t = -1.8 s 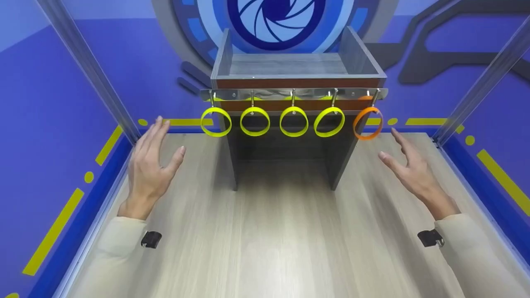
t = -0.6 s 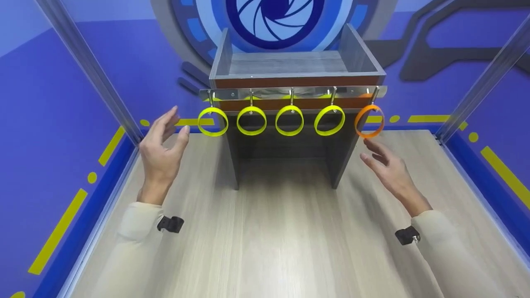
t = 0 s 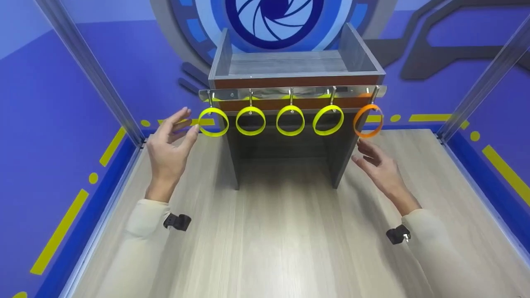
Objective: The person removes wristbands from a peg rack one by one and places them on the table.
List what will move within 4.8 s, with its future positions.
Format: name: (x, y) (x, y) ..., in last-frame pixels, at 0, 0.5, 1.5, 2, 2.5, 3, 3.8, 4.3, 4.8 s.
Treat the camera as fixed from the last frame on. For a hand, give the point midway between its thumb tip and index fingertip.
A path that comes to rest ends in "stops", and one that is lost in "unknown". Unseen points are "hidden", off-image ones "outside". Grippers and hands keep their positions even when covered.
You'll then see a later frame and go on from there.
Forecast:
yellow wristband: (214, 122) (214, 122) (217, 122) (216, 122) (216, 122) (217, 120) (203, 122) (198, 143) (201, 159)
left hand: (197, 122) (204, 124) (209, 126) (208, 127) (207, 125) (206, 121) (189, 125) (188, 146) (193, 164)
right hand: (358, 151) (351, 156) (349, 160) stops

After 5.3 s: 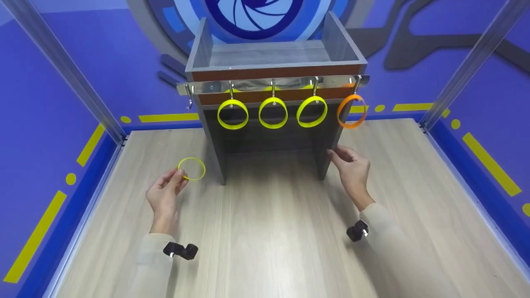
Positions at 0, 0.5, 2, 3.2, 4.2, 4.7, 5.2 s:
yellow wristband: (191, 169) (200, 176) (206, 188) stops
left hand: (185, 173) (194, 180) (201, 193) (202, 164) (218, 131) (225, 125) (226, 125)

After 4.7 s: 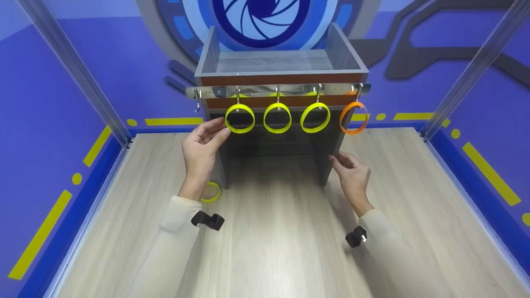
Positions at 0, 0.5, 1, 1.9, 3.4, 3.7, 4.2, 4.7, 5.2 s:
yellow wristband: (239, 118) (240, 119) (237, 113) (220, 112) (194, 148) (193, 157) (187, 171) (184, 186) (186, 192)
left hand: (230, 129) (231, 129) (228, 122) (210, 123) (186, 158) (185, 166) (179, 179) (177, 191) (180, 197)

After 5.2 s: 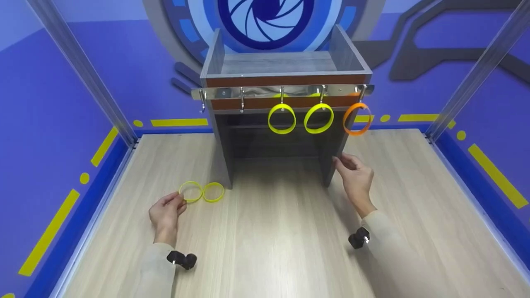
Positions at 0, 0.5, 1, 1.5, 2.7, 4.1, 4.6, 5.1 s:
left hand: (184, 197) (184, 200) (185, 190) (196, 174) (241, 143) (269, 130) (273, 127) (275, 123)

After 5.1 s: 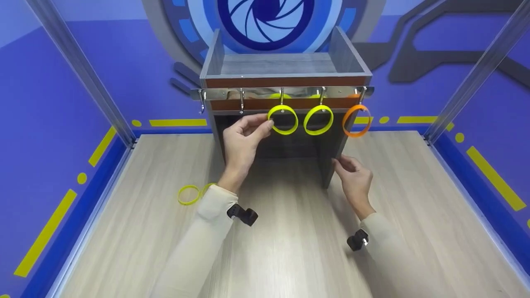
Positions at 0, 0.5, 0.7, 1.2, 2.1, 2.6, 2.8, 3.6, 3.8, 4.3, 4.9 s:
yellow wristband: (282, 120) (284, 115) (284, 115) (275, 124) (233, 145) (204, 158) (196, 161) (167, 179) (166, 184) (165, 192) (165, 195)
left hand: (274, 124) (274, 120) (273, 121) (264, 129) (224, 152) (197, 166) (188, 169) (161, 186) (159, 190) (159, 198) (159, 200)

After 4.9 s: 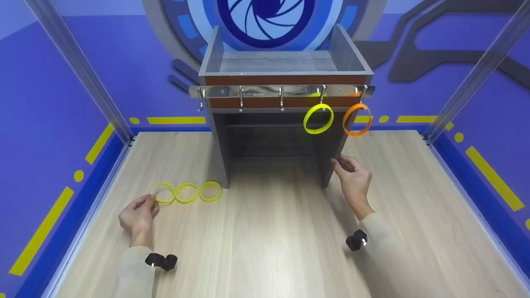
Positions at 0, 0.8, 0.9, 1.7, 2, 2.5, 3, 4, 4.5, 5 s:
left hand: (157, 199) (159, 195) (160, 193) (175, 174) (185, 169) (212, 158) (238, 148) (270, 138) (280, 133) (286, 130)

